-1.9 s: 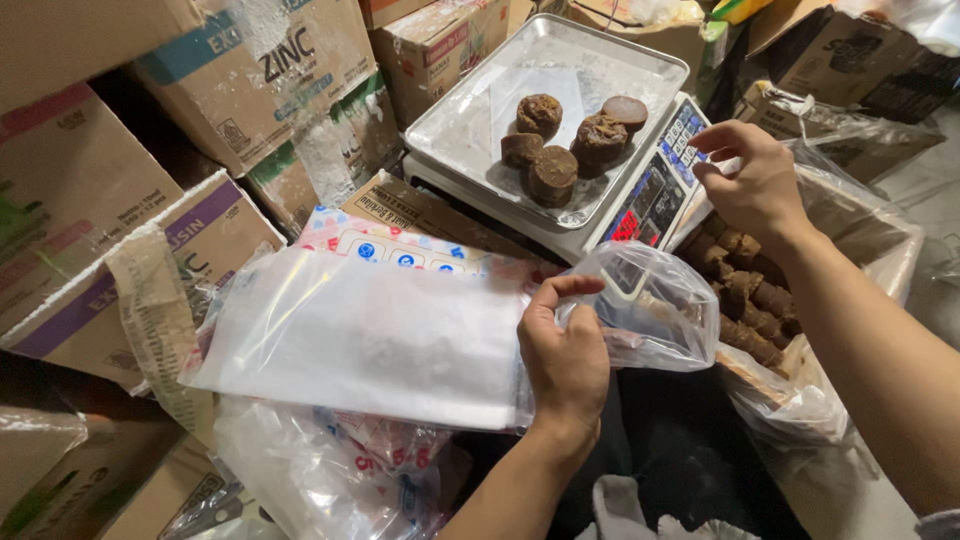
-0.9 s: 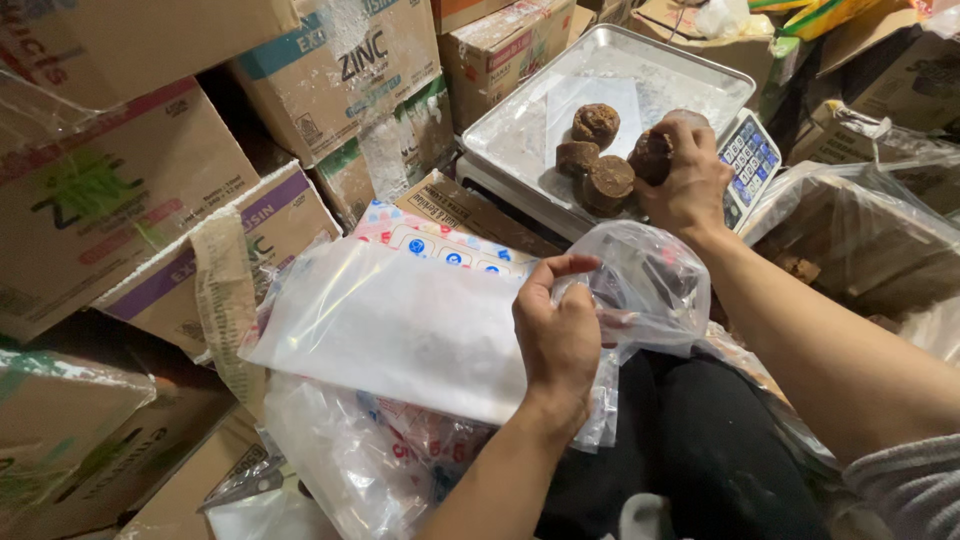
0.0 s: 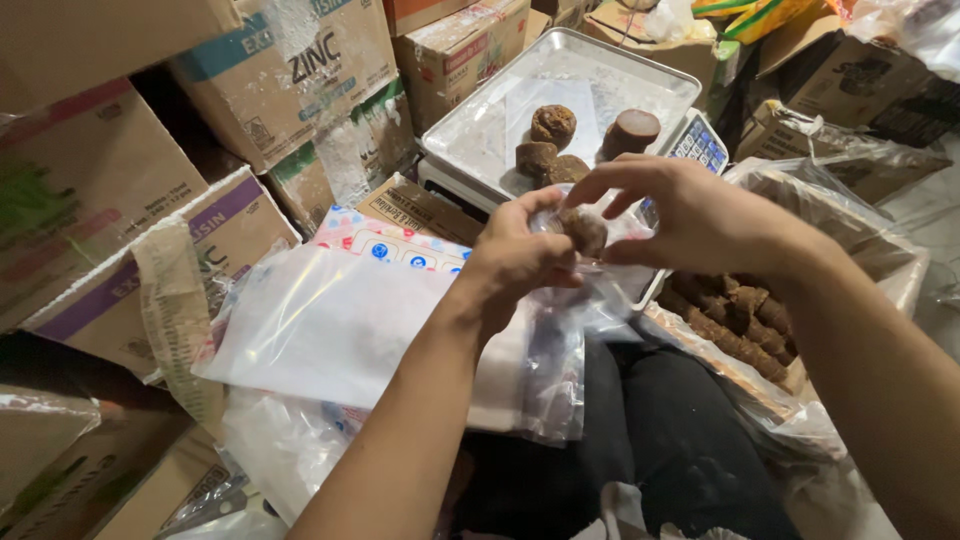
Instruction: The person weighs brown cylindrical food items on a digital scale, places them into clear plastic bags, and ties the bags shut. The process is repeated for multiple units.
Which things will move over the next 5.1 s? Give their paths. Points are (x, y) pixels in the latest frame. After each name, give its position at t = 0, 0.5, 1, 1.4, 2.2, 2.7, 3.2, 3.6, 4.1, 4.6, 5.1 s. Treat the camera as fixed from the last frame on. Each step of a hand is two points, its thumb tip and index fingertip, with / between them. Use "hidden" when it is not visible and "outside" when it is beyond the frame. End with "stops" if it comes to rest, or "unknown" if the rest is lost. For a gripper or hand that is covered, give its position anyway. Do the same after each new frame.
clear plastic bag: (603, 270) (571, 270) (572, 271) (576, 274) (567, 274) (566, 283) (563, 274) (555, 275) (560, 273) (562, 283) (554, 269)
flat-topped brown cylindrical piece: (566, 174) (566, 174) (545, 186) (571, 168) hidden hidden hidden hidden hidden hidden hidden
smooth brown cylindrical piece: (630, 135) (630, 135) (630, 135) (630, 135) (630, 135) (628, 137) (627, 138) (616, 138) (595, 104) hidden hidden
left hand: (572, 248)/(584, 198) (534, 266)/(528, 217) (535, 266)/(529, 219) (538, 260)/(526, 219) (527, 267)/(531, 211) (510, 255)/(494, 208) (510, 256)/(509, 203) (505, 255)/(505, 205) (509, 246)/(508, 201) (518, 241)/(511, 196) (509, 237)/(509, 194)
right hand: (605, 262)/(572, 207) (537, 199)/(555, 139) (545, 199)/(549, 179) (571, 158)/(585, 144) (527, 173)/(535, 137) (542, 166)/(549, 118) (614, 140)/(642, 98) (595, 159)/(632, 111) (583, 124)/(600, 74) (534, 239)/(521, 183) (524, 145)/(544, 93)

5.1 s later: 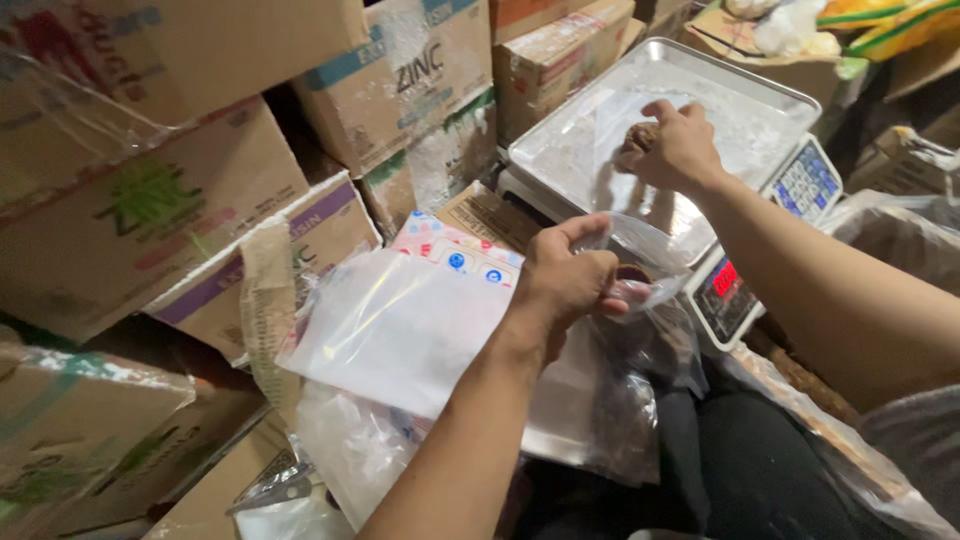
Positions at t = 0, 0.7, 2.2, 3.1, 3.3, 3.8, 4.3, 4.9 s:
clear plastic bag: (651, 307) (651, 310) (919, 392) (871, 411) (906, 395) (904, 412) (816, 468) (905, 432)
lumpy round brown piece: (642, 144) (647, 163) hidden hidden hidden hidden hidden hidden
left hand: (608, 270)/(607, 222) (602, 271)/(615, 226) outside (923, 300)/(896, 258) (958, 434)/(875, 263) outside (944, 402)/(921, 429) outside
right hand: (620, 166)/(647, 113) (670, 184)/(664, 143) outside (904, 333)/(909, 357) (922, 292)/outside outside outside outside

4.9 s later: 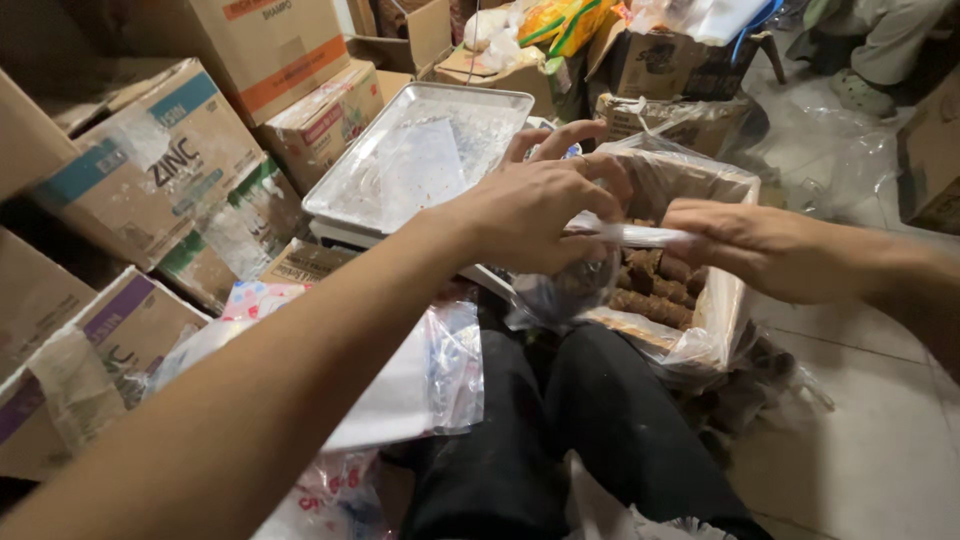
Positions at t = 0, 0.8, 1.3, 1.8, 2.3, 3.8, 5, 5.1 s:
clear plastic bag: (570, 278) (670, 214) (544, 291) (589, 329) (630, 355) (623, 342) (632, 324) (629, 326)
left hand: (597, 261)/(611, 236) (580, 125)/(575, 129) (544, 211)/(550, 218) (612, 256)/(626, 246) (648, 258)/(635, 252) (626, 253)/(610, 221) (678, 256)/(675, 255) (678, 256)/(673, 253)
right hand: (675, 250)/(650, 258) (577, 188)/(579, 181) (551, 219)/(546, 248) (646, 240)/(629, 252) (664, 229)/(659, 254) (652, 274)/(638, 267) (688, 283)/(684, 258) (688, 279)/(688, 261)

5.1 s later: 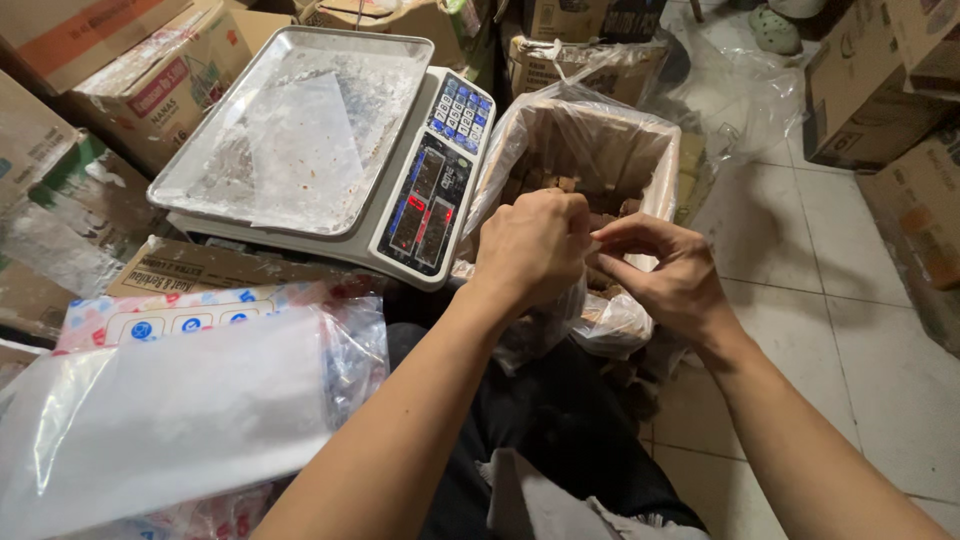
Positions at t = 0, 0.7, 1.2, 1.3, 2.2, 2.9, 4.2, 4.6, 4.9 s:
clear plastic bag: (540, 320) (520, 285) (538, 333) (537, 337) (567, 324) hidden (795, 389) (730, 464) (734, 387)
left hand: (585, 238)/(581, 233) (610, 258)/(606, 261) (606, 275)/(606, 228) (604, 274)/(605, 231) (601, 284)/(601, 256) (612, 288)/(614, 256) (803, 301)/(783, 277) (737, 354)/(718, 353) (724, 352)/(707, 353)
right hand: (598, 261)/(597, 240) (593, 263)/(599, 262) (612, 248)/(599, 279) (608, 245)/(606, 286) (614, 247)/(620, 291) (576, 280)/(604, 254) (792, 336)/(829, 378) (734, 426)/(750, 461) (749, 365)/(757, 397)

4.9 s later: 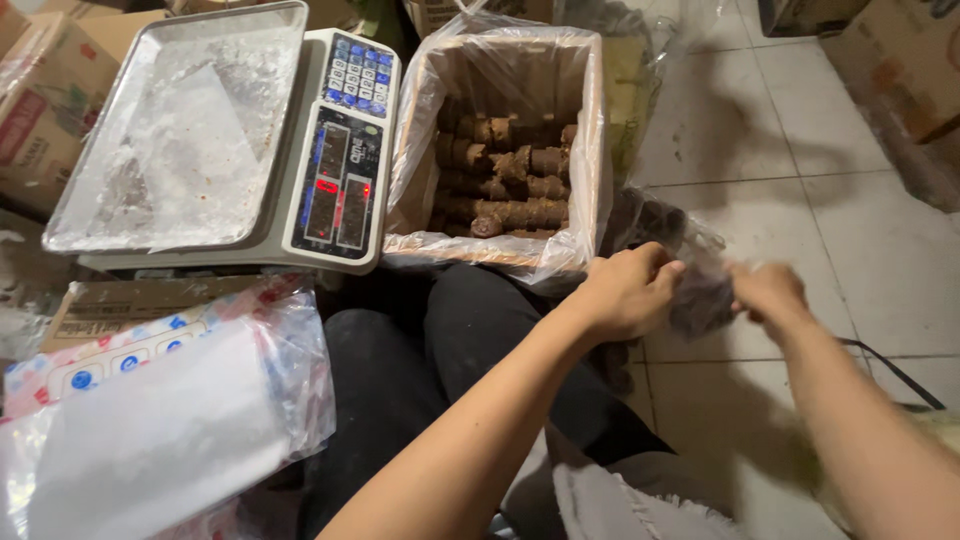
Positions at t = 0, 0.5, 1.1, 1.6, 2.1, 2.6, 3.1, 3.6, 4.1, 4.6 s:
clear plastic bag: (701, 297) (697, 270) (719, 274) hidden hidden hidden hidden hidden hidden hidden
left hand: (679, 265)/(667, 269) (679, 264)/(664, 262) (641, 246)/(638, 243) (559, 254)/(550, 279) (368, 309)/(365, 320) (353, 265)/(351, 269) (419, 204)/(405, 196) (431, 206)/(421, 198) (428, 200)/(421, 196) (427, 199)/(419, 198)
right hand: (726, 266)/(739, 297) (640, 307)/(639, 308) (653, 298)/(650, 299) (632, 242)/(631, 228) (450, 250)/(450, 239) (495, 214)/(502, 193) (458, 170)/(479, 118) (457, 158)/(467, 85) (466, 153)/(477, 92) (462, 155)/(476, 87)

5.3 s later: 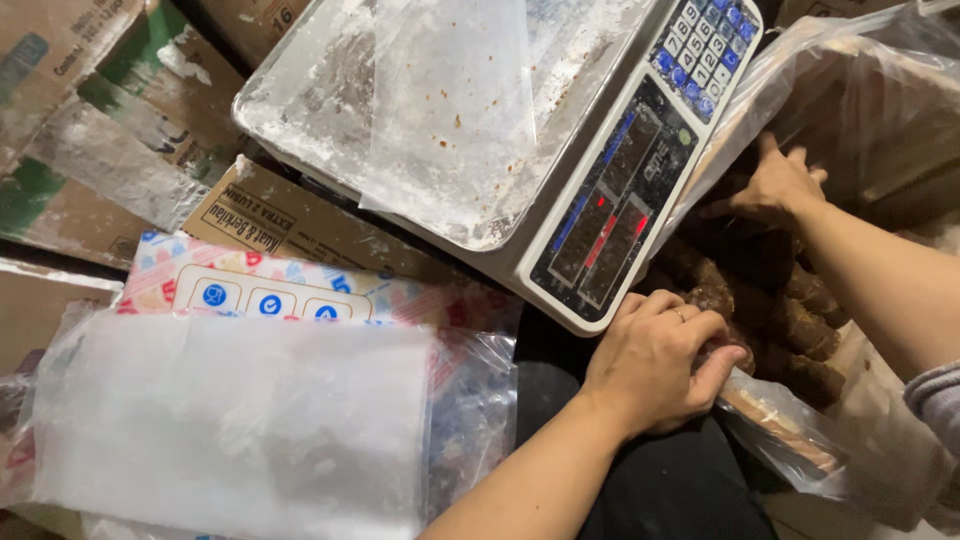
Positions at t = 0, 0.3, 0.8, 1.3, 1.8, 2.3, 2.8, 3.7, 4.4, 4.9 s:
bunch of brown cylindrical pieces: (742, 207) (744, 209) (742, 210) (774, 189) (800, 249) (598, 52) (469, 135) (469, 130) stops
left hand: (739, 357)/(717, 345) (741, 358)/(718, 343) (738, 363)/(713, 347) (737, 379)/(715, 353) (831, 317)/(748, 212) outside (387, 70)/(417, 86) (404, 121)/(393, 94) (750, 349)/(775, 312) (718, 401)/(718, 356)
right hand: (709, 217)/(772, 136) (711, 221)/(764, 137) (718, 225)/(770, 141) (747, 214)/(797, 161) (854, 250)/(841, 246) (572, 44)/outside (396, 151)/(425, 55) (615, 82)/(602, 42) (816, 260)/(794, 249) (707, 305)/(715, 310)

